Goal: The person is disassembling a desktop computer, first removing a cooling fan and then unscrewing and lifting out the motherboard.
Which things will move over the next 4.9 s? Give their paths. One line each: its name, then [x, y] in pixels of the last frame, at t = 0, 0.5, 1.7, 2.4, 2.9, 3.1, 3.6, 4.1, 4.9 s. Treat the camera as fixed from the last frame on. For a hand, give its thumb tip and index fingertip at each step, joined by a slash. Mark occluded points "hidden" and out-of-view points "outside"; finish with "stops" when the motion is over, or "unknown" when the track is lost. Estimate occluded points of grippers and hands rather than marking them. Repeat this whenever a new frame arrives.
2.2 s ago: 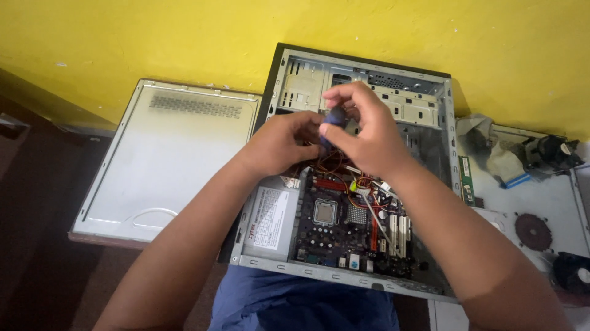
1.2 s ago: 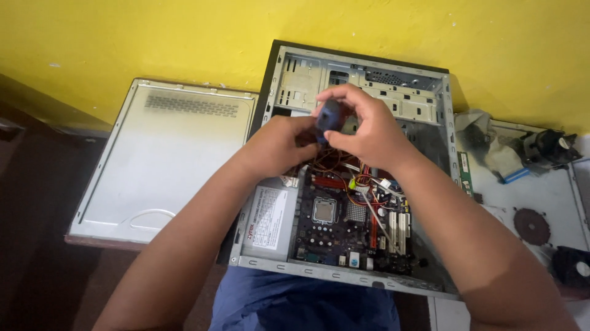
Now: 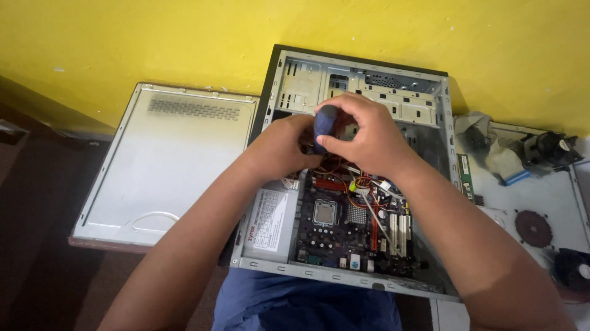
blue-handled screwdriver: [324, 127] [362, 110] [405, 89] [394, 123] [537, 155] [496, 152] [450, 167] [444, 174] [430, 164]
bundle of multicolored cables: [343, 173] [343, 173] [343, 173] [343, 173] [343, 173] [344, 158] [342, 165] [343, 164] [346, 163]
left hand: [323, 167]/[319, 135] [308, 181]/[319, 156] [214, 234]/[217, 226] [180, 191]/[179, 182] [380, 191]/[388, 174] [355, 218]/[364, 190] [352, 223]/[356, 207] [344, 225]/[358, 206] [344, 221]/[356, 209]
right hand: [320, 139]/[318, 109] [362, 102]/[366, 78] [445, 58]/[436, 49] [401, 121]/[409, 82] [540, 154]/outside [497, 150]/[525, 133] [445, 171]/[468, 148] [441, 178]/[465, 157] [422, 170]/[434, 146]

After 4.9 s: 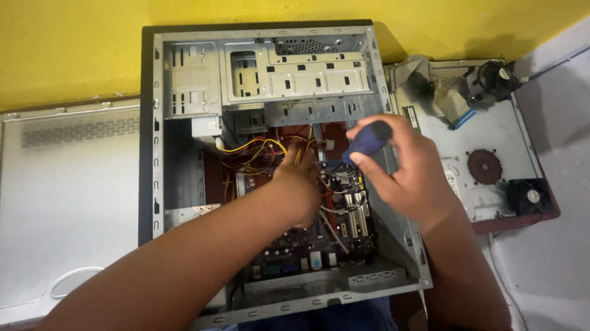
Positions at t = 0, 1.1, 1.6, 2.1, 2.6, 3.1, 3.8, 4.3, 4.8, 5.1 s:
blue-handled screwdriver: [361, 147] [357, 138] [368, 137] [374, 138] [375, 134] [367, 129] [369, 135] [375, 138] [376, 134] [375, 132]
bundle of multicolored cables: [277, 154] [303, 185] stops
left hand: [292, 219]/[305, 197] [312, 184]/[320, 172] [346, 175]/[340, 162] [341, 174]/[345, 170] [346, 178]/[342, 164] [347, 179]/[342, 165] [343, 181]/[344, 161] [344, 182]/[343, 168] [339, 172]/[340, 167] [344, 179]/[344, 165]
right hand: [354, 156]/[361, 125] [358, 149]/[343, 131] [343, 154]/[349, 110] [356, 135]/[372, 97] [361, 139]/[368, 98] [358, 148]/[366, 94] [354, 150]/[365, 97] [358, 148]/[367, 101] [356, 147]/[366, 108] [358, 148]/[369, 109]

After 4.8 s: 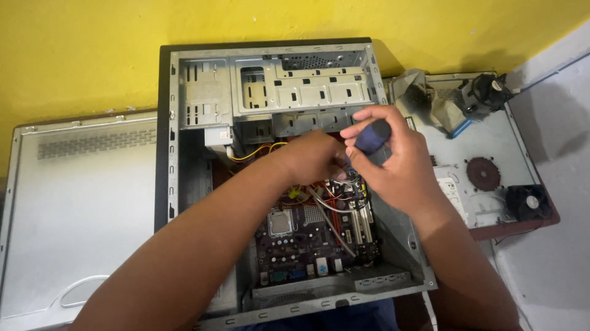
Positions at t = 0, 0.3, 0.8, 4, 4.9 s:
blue-handled screwdriver: [368, 141] [367, 138] [381, 137] [465, 261] [419, 307]
left hand: [336, 178]/[337, 174] [341, 185]/[340, 172] [337, 179]/[342, 164] [330, 213]/[324, 212] [324, 235]/[328, 233]
right hand: [350, 153]/[358, 117] [352, 154]/[361, 118] [360, 148]/[364, 123] [459, 291]/[457, 246] outside/[458, 315]

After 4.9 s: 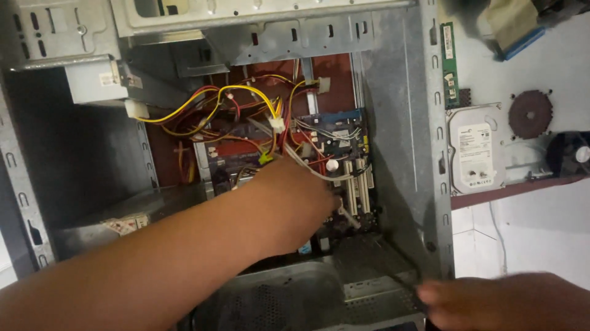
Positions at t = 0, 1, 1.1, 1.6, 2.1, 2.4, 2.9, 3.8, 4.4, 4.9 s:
blue-handled screwdriver: [406, 285] [439, 294] [417, 299] [355, 330] [415, 291] [406, 286] [384, 280] [408, 304] [427, 316] [431, 309]
left hand: [308, 211]/[314, 206] [297, 217]/[300, 216] [299, 218]/[301, 217] [297, 219]/[299, 216] [301, 209]/[304, 206] [313, 238]/[358, 220] [335, 253]/[350, 258] [343, 262]/[359, 265] [348, 256]/[365, 262] [343, 247]/[346, 250]
right hand: outside/[449, 307] outside/[447, 295] outside/[437, 304] outside [424, 310]/[423, 297] [403, 328]/[388, 301] outside/[396, 321] [383, 330]/[409, 287] [377, 330]/[400, 295] [375, 319]/[398, 275]

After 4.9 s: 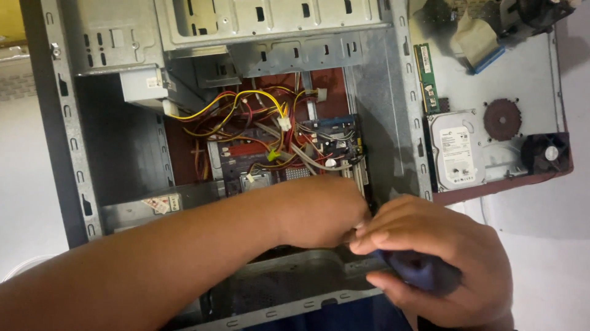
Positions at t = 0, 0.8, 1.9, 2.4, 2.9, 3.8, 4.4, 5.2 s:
blue-handled screwdriver: [410, 267] [424, 255] hidden hidden outside hidden hidden hidden
motherboard: [297, 171] [297, 171] [297, 171] [297, 171] [297, 171] [297, 171] [297, 171] [308, 190]
bundle of multicolored cables: [272, 122] [272, 122] [272, 122] [272, 122] [272, 122] [272, 122] [272, 122] [275, 89]
left hand: [339, 235]/[342, 238] [327, 219]/[346, 210] [17, 234]/[20, 213] [91, 249]/[94, 244] [63, 293]/[45, 284] outside/[167, 309] outside/[134, 330] [315, 138]/[327, 108]
right hand: [367, 282]/[382, 239] [398, 267]/[415, 227] unknown

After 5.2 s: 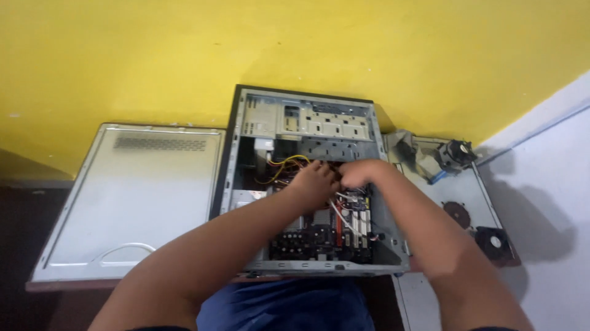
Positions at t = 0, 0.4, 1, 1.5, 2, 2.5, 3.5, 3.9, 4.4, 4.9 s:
bundle of multicolored cables: [304, 175] [320, 177] [328, 170] [328, 171] [329, 162] [317, 144] [312, 149] [317, 159] [315, 147] [316, 145]
left hand: [325, 200]/[331, 185] [323, 191]/[326, 180] [323, 178]/[318, 165] [323, 180]/[319, 170] [318, 168]/[320, 151] [308, 153]/[304, 143] [309, 158]/[299, 147] [310, 177]/[301, 158] [307, 157]/[297, 146] [304, 157]/[295, 147]
right hand: [344, 186]/[348, 187] [348, 177]/[348, 181] [333, 144]/[338, 168] [335, 135]/[338, 163] [333, 132]/[335, 156] [345, 131]/[335, 161] [309, 188]/[329, 178] [311, 177]/[328, 184] [319, 200]/[331, 179] [332, 193]/[333, 176]

